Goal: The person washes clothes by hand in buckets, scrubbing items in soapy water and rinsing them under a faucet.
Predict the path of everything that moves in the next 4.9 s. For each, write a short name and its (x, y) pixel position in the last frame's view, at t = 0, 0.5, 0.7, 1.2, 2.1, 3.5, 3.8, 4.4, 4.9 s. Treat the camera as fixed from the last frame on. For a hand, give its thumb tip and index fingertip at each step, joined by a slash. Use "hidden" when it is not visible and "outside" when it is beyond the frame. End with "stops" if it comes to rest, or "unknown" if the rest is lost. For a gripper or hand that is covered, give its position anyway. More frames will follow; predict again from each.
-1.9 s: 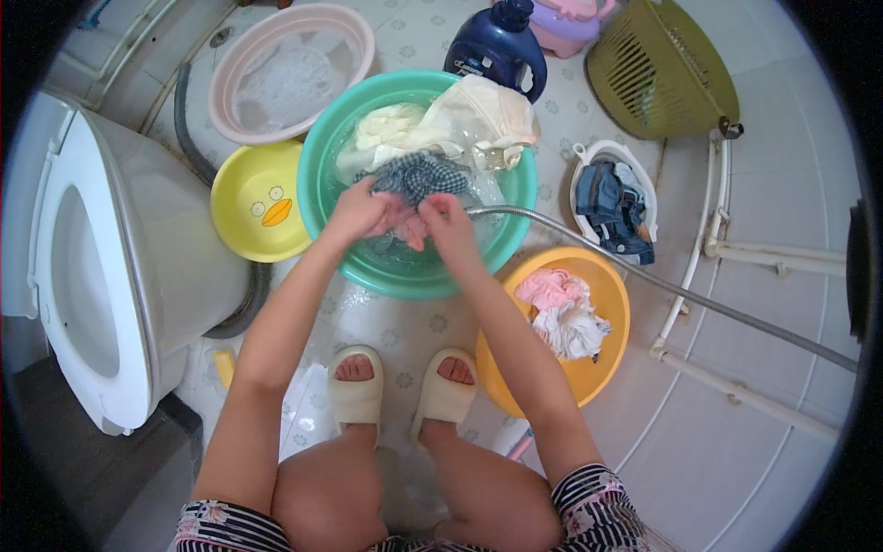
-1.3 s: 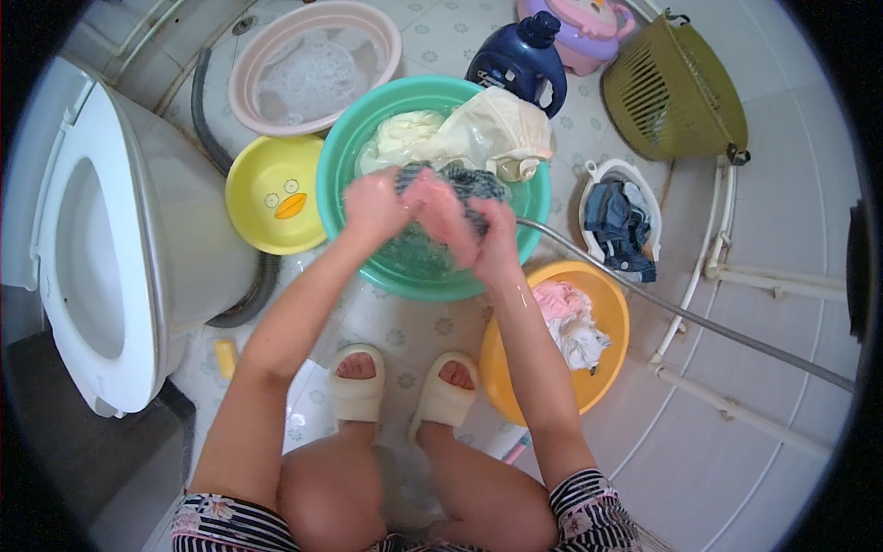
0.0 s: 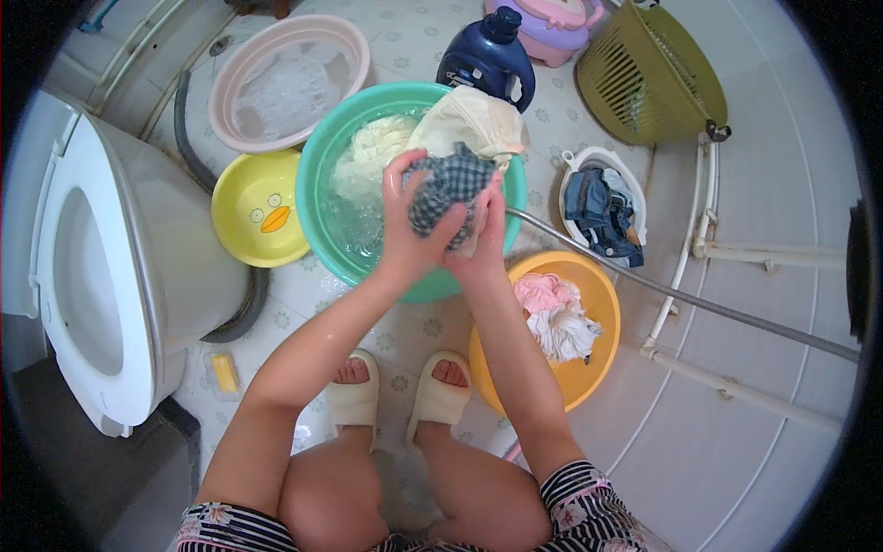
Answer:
checkered and pink garment: (450, 193) (510, 260) (524, 323) (512, 327) stops
beige garment: (476, 124) (476, 124) (476, 124) (442, 180) (420, 176) (566, 325) (539, 345) stops
pale yellow garment: (375, 149) (375, 149) (375, 149) (375, 149) (375, 149) (398, 174) (402, 162) (460, 187) (422, 195)
left hand: (463, 212)/(440, 172) (487, 250)/(490, 213) (416, 201)/(416, 164) (392, 247)/(395, 240) (379, 215)/(369, 200) (419, 213)/(413, 170) (397, 185)/(393, 158) (477, 209)/(468, 191) (395, 237)/(392, 193)
right hand: (502, 183)/(465, 173) (546, 242)/(524, 235) (569, 298)/(575, 286) (460, 216)/(469, 166) (443, 183)/(438, 173) (584, 296)/(575, 293) (507, 258)/(504, 250) (495, 167)/(454, 159) (427, 221)/(449, 188)

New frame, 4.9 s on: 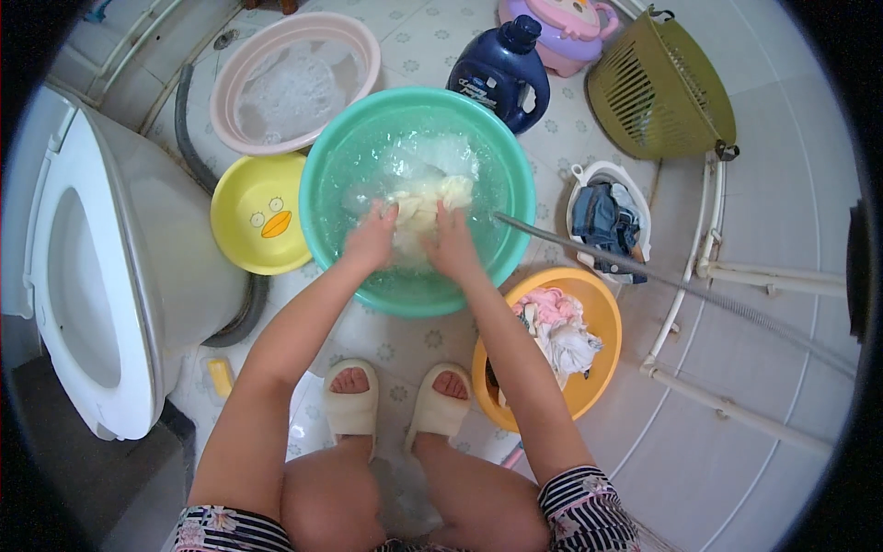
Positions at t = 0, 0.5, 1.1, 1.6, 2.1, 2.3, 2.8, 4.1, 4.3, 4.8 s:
pale yellow garment: (425, 207) (483, 246) (538, 324) (550, 347) stops
small white cloth: (439, 155) (439, 155) (439, 155) (422, 163) (435, 208) (385, 241) (408, 201) (459, 233) (447, 254) (516, 363)
metal shower head with hose: hidden (364, 207) (364, 207) hidden hidden hidden (498, 206) (574, 300) stops
left hand: (396, 247)/(393, 202) (498, 300)/(509, 263) (483, 299)/(492, 267) (412, 187)/(406, 168) (404, 207)/(398, 203) (358, 234)/(349, 230) (395, 209)/(386, 197) (479, 257)/(473, 248) (467, 269)/(459, 265) (503, 335)/(516, 327)
right hand: (428, 232)/(451, 198) (520, 217)/(475, 205) (562, 310)/(553, 293) (527, 295)/(550, 273) (437, 207)/(436, 187) (414, 205)/(411, 184) (542, 283)/(554, 275) (471, 205)/(441, 202) (451, 228)/(427, 228) (535, 370)/(541, 342)

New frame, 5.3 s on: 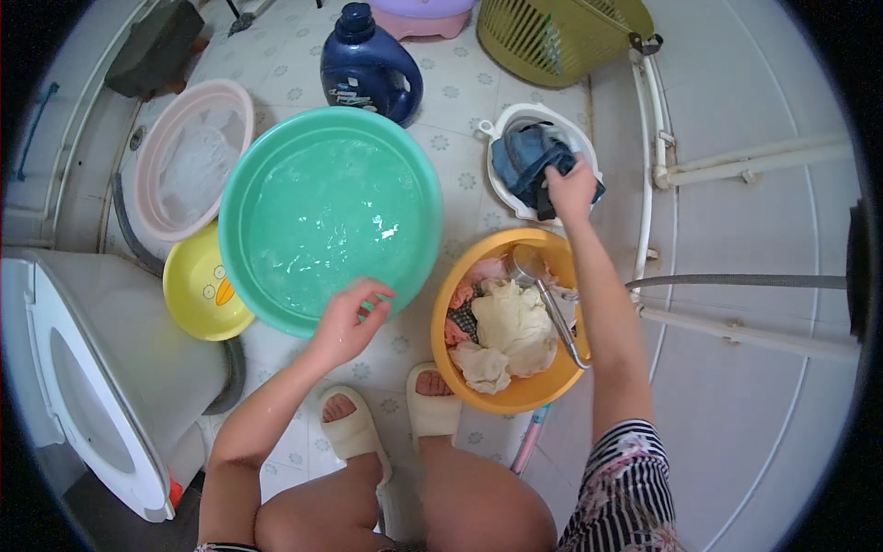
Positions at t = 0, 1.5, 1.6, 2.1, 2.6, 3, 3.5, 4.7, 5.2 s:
blue denim shorts: (538, 163) (306, 265) stops
black garment: hidden (453, 163) (374, 185) (339, 199) (339, 199) (360, 192) (319, 178) (338, 198) (325, 154)
white and gray collapsible basin: (541, 160) (541, 160) (541, 160) (544, 157) (550, 107) (482, 144) (491, 159) stops
left hand: (385, 305)/(390, 297) (303, 251)/(314, 219) (284, 252)/(308, 217) (336, 257)/(337, 243) (326, 265)/(320, 252) (335, 228)/(335, 199) (299, 206)/(283, 195) (318, 230)/(323, 207) (319, 222)/(304, 186)
right hand: (553, 167)/(569, 158) (487, 189)/(508, 165) (419, 210)/(434, 181) (575, 186)/(575, 190) (566, 159)/(571, 152) (469, 164)/(502, 137) (337, 201)/(347, 195) (377, 222)/(360, 192) (307, 55)/(333, 82)

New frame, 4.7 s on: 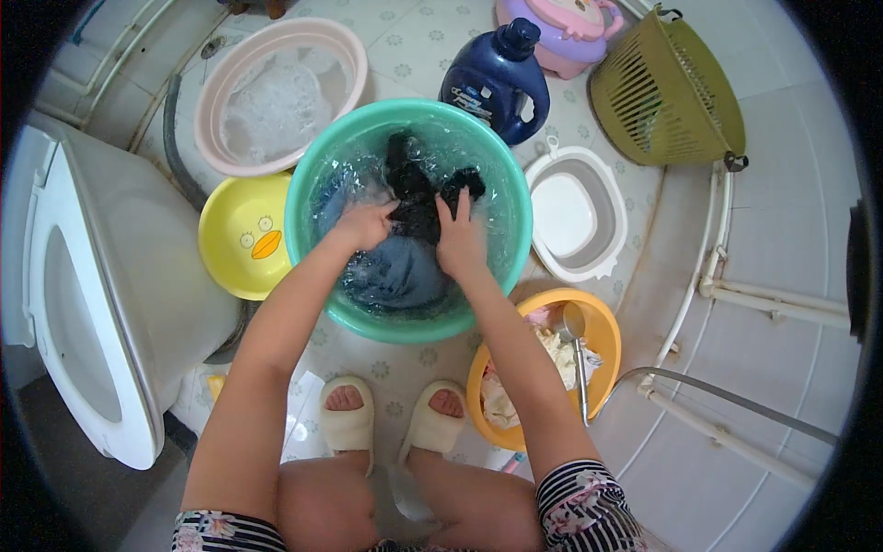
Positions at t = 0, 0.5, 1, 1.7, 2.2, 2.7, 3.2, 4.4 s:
blue denim shorts: (389, 268) (389, 268) (389, 268) (389, 268) (389, 268) (389, 268) (389, 268) (384, 232)
black garment: (421, 196) (459, 162) (497, 174) (410, 182) (424, 190) (413, 208) (428, 193) (584, 205)
left hand: (386, 217)/(398, 196) (403, 217)/(399, 173) (391, 72)/(397, 60) (388, 228)/(394, 201) (396, 191)/(389, 172) (372, 225)/(401, 186) (400, 189)/(411, 163) (438, 277)/(440, 208)
right hand: (450, 233)/(444, 198) (521, 71)/(519, 106) (721, 20)/(679, 46) (443, 225)/(449, 205) (456, 208)/(468, 176) (422, 240)/(425, 195) (424, 232)/(453, 172) (635, 217)/(620, 193)

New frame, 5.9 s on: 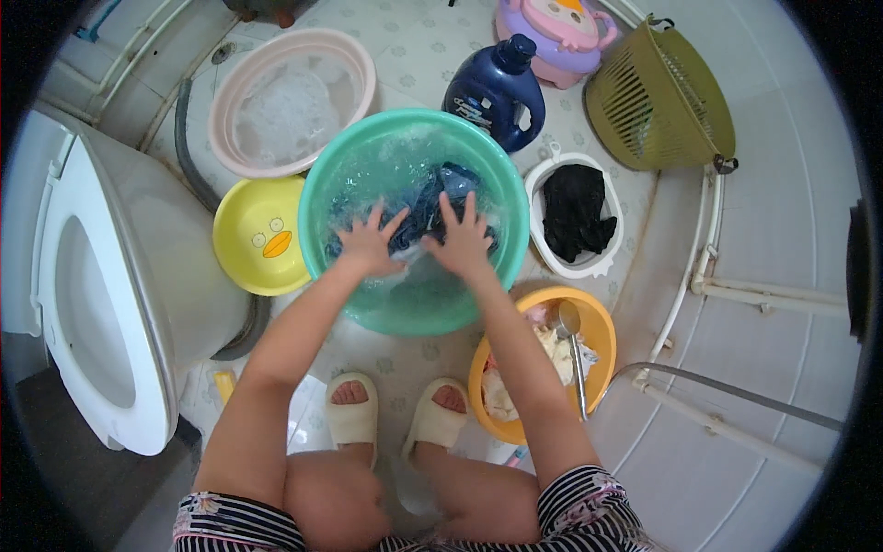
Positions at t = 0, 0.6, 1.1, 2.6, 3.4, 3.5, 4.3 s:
blue denim shorts: (414, 218) (460, 220) (496, 246) (586, 223) stops
pink plastic basin: (291, 103) (291, 103) (291, 103) (225, 131) (265, 81) (261, 78) (261, 129)
left hand: (403, 268)/(401, 221) (469, 242)/(486, 224) (476, 249)/(463, 213) (194, 86)/(186, 93) (256, 95)/(252, 90) (238, 97)/(232, 93) (311, 226)/(302, 213)
right hand: (428, 244)/(445, 196) (504, 193)/(458, 187) (551, 216)/(510, 191) (470, 240)/(491, 226) (482, 239)/(510, 220) (485, 239)/(516, 221) (509, 239)/(514, 232)

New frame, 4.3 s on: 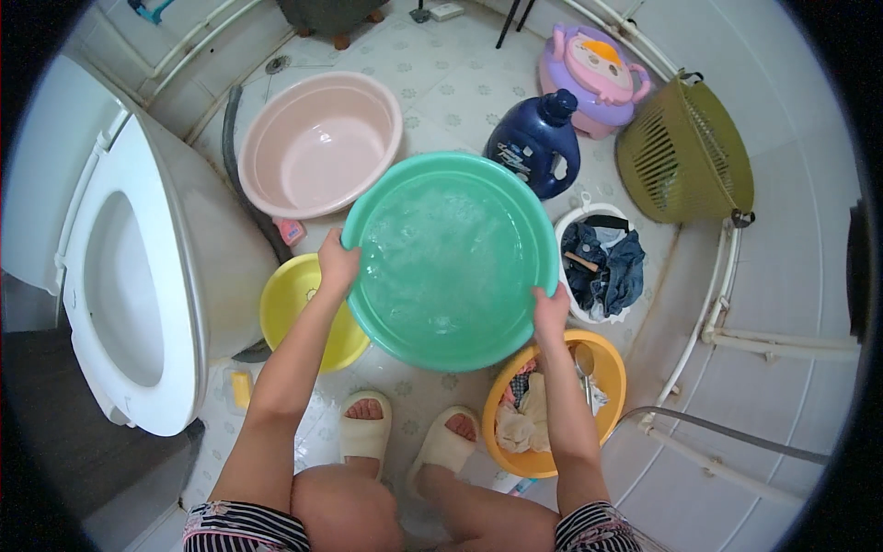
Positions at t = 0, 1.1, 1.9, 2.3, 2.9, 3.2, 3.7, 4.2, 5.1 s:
metal shower head with hose: (582, 360) (582, 360) (582, 360) (582, 360) (576, 360) (572, 305) (498, 255) (588, 326) (569, 348)
large green basin: (450, 261) (445, 211) (339, 162) (488, 190) (459, 279) (459, 280) (458, 276) (554, 258) (440, 271)
left hand: (352, 249)/(344, 236) (344, 233)/(351, 226) (422, 205)/(434, 193) (388, 246)/(396, 229) (376, 265)/(364, 233) (388, 281)/(371, 235) (358, 257)/(354, 249) (400, 283)/(391, 289) (335, 286)/(312, 266)
right hand: (534, 283)/(539, 277) (583, 127)/(580, 133) (153, 66)/(169, 45) (511, 76)/(526, 85) (578, 411)/(587, 407) (561, 381)/(573, 369) (514, 347)/(525, 331) (571, 400)/(581, 388) (576, 418)/(594, 400)

